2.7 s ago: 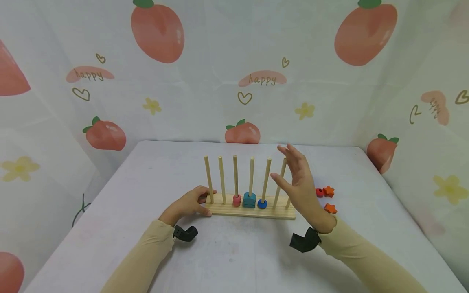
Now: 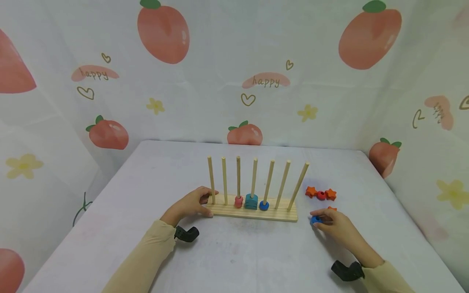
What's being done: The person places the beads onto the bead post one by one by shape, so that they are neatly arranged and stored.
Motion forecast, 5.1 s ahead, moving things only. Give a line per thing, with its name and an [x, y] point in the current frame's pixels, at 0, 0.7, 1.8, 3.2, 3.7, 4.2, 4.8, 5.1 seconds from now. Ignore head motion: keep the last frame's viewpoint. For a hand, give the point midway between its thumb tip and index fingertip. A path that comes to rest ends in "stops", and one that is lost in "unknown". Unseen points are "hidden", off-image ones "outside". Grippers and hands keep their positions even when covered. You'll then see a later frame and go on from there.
blue round bead: [316, 221] [318, 172] [277, 159] [268, 186] [265, 200] stops
right hand: [311, 222] [314, 173] [272, 159] [266, 185] [262, 200] [262, 202] [263, 187] [269, 166]

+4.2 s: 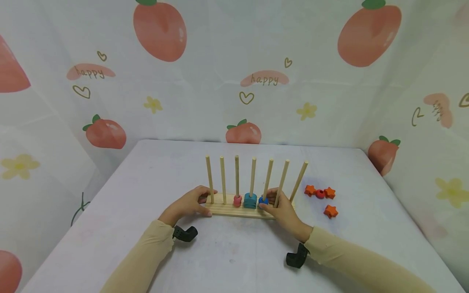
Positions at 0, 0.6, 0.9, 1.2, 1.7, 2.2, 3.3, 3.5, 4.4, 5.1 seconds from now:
red round bead: [320, 194] [320, 194] [320, 194] [320, 194] [320, 194] [320, 194] [321, 194] [321, 194] [325, 189] [321, 161]
right hand: [260, 201] [261, 186] [268, 165] [278, 153] [314, 154] [336, 167] [318, 196] [318, 197] [321, 191] [318, 161]

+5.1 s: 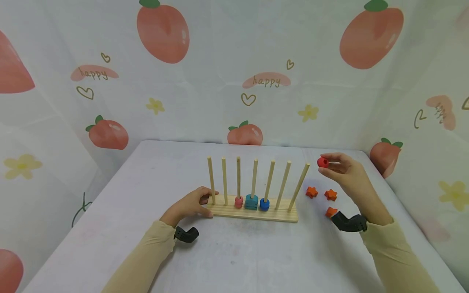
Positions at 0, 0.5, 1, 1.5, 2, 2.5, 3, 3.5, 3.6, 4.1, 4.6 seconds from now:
red round bead: [322, 163] [315, 160] [290, 161] [277, 162] [273, 161] [272, 169] [268, 192] [265, 199] stops
right hand: [320, 163] [311, 161] [287, 164] [274, 161] [269, 161] [269, 171] [264, 194] [262, 201] [262, 201] [263, 193] [276, 158]

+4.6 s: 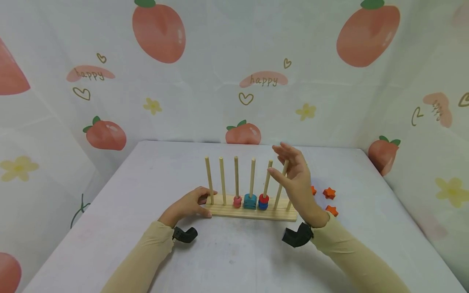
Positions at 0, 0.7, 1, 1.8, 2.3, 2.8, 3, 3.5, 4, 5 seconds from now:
orange star bead: [313, 190] [313, 190] [313, 190] [310, 190] [310, 189] [310, 180] [311, 173] [317, 159] [311, 149] [287, 160]
right hand: [274, 157] [317, 146] [310, 157] [304, 191] [305, 192] [305, 180] [306, 173] [310, 160] [308, 148] [283, 163]

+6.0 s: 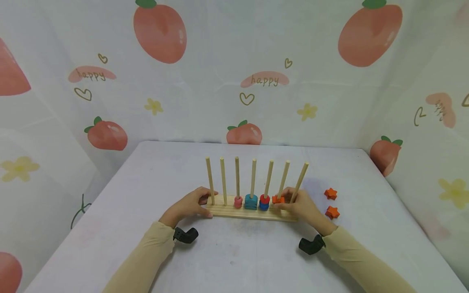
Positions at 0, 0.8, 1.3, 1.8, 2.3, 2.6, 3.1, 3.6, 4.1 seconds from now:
right hand: [276, 205] [275, 208] [274, 209] [278, 202] [311, 193] [323, 199] [323, 212] [327, 214] [323, 209]

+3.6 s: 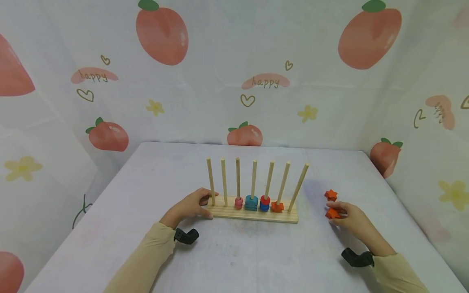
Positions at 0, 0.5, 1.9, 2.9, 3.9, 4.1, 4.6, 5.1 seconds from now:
orange star bead: [333, 214] [327, 210] [307, 154] [288, 167] [278, 200] stops
right hand: [327, 215] [323, 210] [307, 152] [287, 167] [278, 202] [277, 204] [278, 203] [294, 192]

